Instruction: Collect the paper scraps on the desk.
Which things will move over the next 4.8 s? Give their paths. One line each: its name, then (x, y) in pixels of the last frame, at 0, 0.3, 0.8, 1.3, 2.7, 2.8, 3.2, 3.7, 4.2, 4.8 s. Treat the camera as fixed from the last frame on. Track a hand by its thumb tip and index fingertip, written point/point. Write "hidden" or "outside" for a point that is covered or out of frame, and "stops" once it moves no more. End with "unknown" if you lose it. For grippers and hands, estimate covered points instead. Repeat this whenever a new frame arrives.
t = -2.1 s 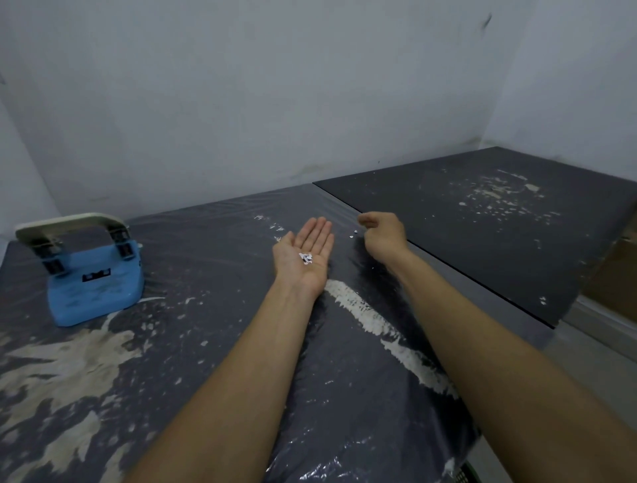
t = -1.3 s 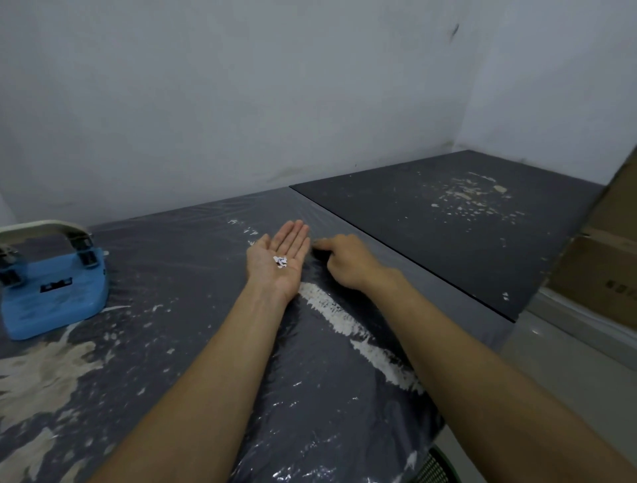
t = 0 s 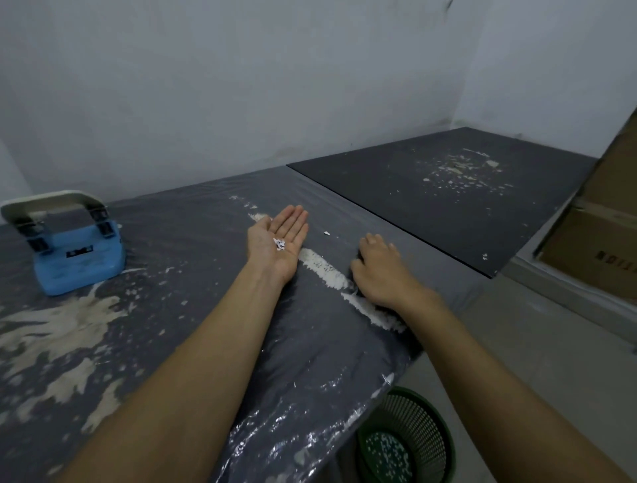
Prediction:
small white paper scrap: (326, 233) (326, 233) (326, 233) (326, 233) hidden hidden hidden hidden (297, 241) (299, 241)
right hand: (360, 259)/(364, 253) (333, 248)/(340, 232) (325, 267)/(319, 247) (341, 265)/(352, 246) (329, 237)/(324, 238) (328, 244)/(323, 249) (347, 240)/(334, 244) (303, 231)/(296, 226) (302, 231)/(301, 221) (357, 275)/(359, 269)

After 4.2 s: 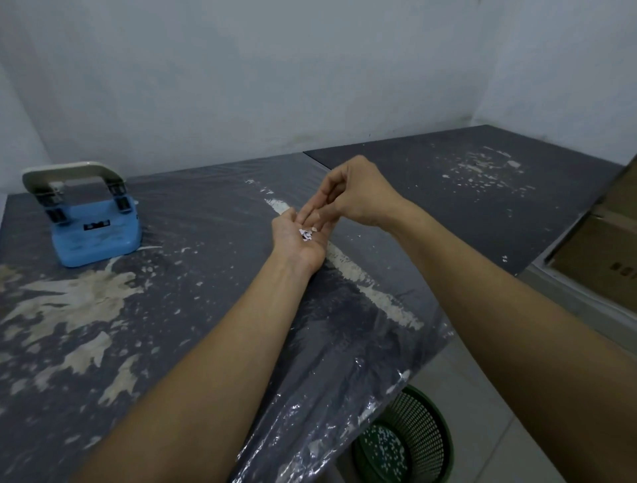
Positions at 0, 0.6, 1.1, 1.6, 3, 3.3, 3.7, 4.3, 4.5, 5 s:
bunch of white paper scraps: (307, 234) (309, 235) (303, 233) (304, 234) (306, 234) (305, 235) (305, 233) (306, 228) (310, 227) (371, 239)
left hand: (295, 210)/(330, 201) (301, 211)/(330, 202) (296, 210)/(326, 200) (296, 209)/(325, 200) (296, 212)/(326, 202) (297, 210)/(328, 201) (293, 208)/(327, 198) (294, 205)/(326, 195) (296, 202)/(331, 194) (361, 207)/(398, 196)
right hand: (321, 219)/(322, 209) (374, 267)/(375, 262) (377, 248)/(376, 229) (370, 248)/(358, 226) (340, 209)/(344, 216) (308, 219)/(302, 222) (320, 214)/(308, 216) (329, 211)/(319, 203) (321, 209)/(327, 196) (414, 212)/(404, 193)

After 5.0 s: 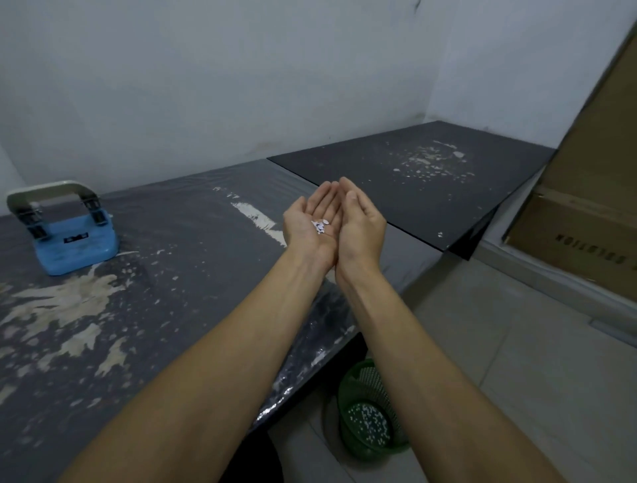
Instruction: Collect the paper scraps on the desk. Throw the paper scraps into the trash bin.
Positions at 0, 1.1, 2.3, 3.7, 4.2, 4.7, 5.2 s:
bunch of white paper scraps: (320, 226) (428, 366) (382, 380) hidden hidden hidden hidden
left hand: (307, 200)/(337, 189) (423, 336)/(446, 331) (364, 356)/(387, 366) (362, 349)/(385, 363) (358, 344)/(381, 357) (361, 347)/(388, 360) (377, 345)/(393, 361)
right hand: (349, 199)/(340, 185) (462, 347)/(451, 330) (400, 385)/(387, 377) (393, 395)/(389, 377) (395, 392)/(382, 386) (411, 380)/(384, 372) (395, 369)/(388, 358)

